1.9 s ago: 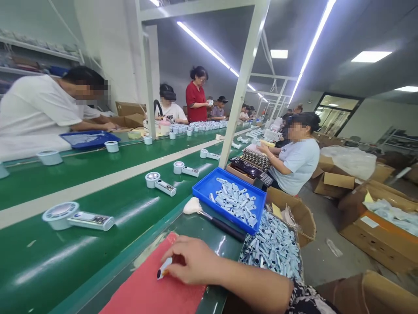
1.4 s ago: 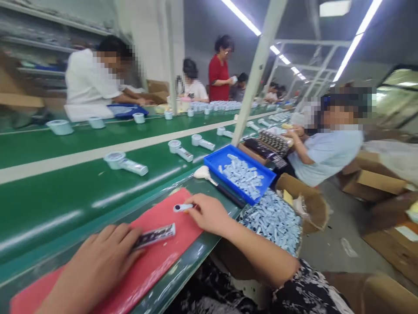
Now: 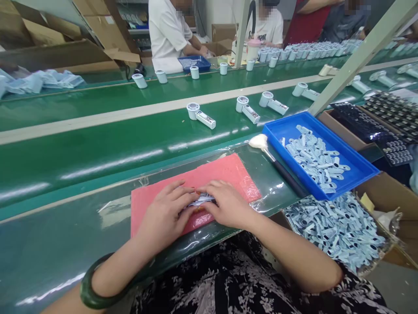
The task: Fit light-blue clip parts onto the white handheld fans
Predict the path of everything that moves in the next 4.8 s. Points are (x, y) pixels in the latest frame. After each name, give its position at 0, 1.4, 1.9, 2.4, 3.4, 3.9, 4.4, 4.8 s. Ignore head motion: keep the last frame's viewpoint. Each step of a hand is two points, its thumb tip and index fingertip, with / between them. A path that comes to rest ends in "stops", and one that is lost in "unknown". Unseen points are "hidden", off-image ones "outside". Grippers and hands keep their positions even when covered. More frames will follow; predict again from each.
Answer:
white handheld fan: (195, 202) (208, 104) stops
light-blue clip part: hidden hidden hidden (307, 146) (261, 162) (258, 159) (254, 157) (254, 150)
small round black sticker: hidden hidden hidden hidden hidden outside outside (260, 147)
right hand: (202, 203)/(196, 192) (323, 162)/(318, 158) (307, 156)/(305, 153) (301, 149)/(299, 147) (263, 165)/(256, 160) outside outside (264, 150)/(262, 151)

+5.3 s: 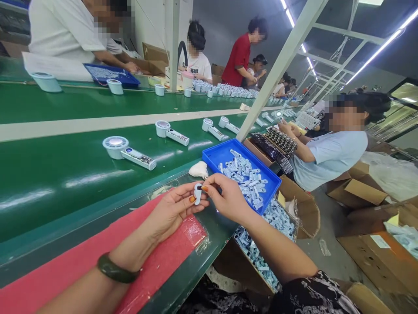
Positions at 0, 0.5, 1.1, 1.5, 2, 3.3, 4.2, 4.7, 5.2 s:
light-blue clip part: (197, 193) (199, 195) (200, 196) (198, 192) (198, 193) (205, 195) (113, 258) (130, 252) (115, 272)
left hand: (199, 197)/(201, 185) (201, 198)/(203, 186) (202, 199)/(205, 187) (198, 195)/(201, 184) (201, 196)/(201, 184) (206, 201)/(204, 180) outside/(37, 255) unknown
right hand: (205, 186)/(204, 190) (207, 187)/(206, 193) (207, 188)/(205, 187) (208, 204)/(202, 184) (200, 206)/(199, 188) (203, 203)/(203, 192) (107, 266)/(105, 260) (127, 258)/(127, 242) (132, 275)/(122, 273)

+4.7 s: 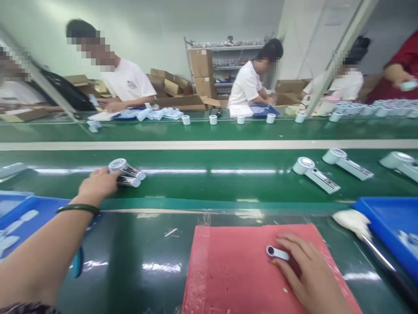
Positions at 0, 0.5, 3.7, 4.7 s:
light-blue clip part: (278, 253) (299, 273) hidden hidden
white handheld fan: (121, 180) hidden (269, 167) (269, 167)
light-blue clip part: hidden hidden (316, 267) (266, 264)
white handheld fan: (127, 169) (127, 169) (248, 243) (254, 261)
right hand: (276, 256)/(274, 242) (313, 290)/(303, 279) (318, 273)/(320, 269) (265, 263)/(266, 264)

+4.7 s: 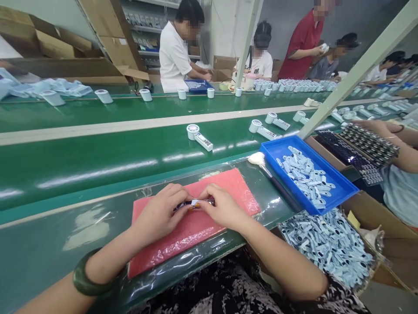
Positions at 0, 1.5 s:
white handheld fan: (188, 205) (174, 143)
left hand: (189, 204)/(192, 206) (193, 190)/(207, 184)
right hand: (197, 204)/(199, 204) (214, 205)/(209, 195)

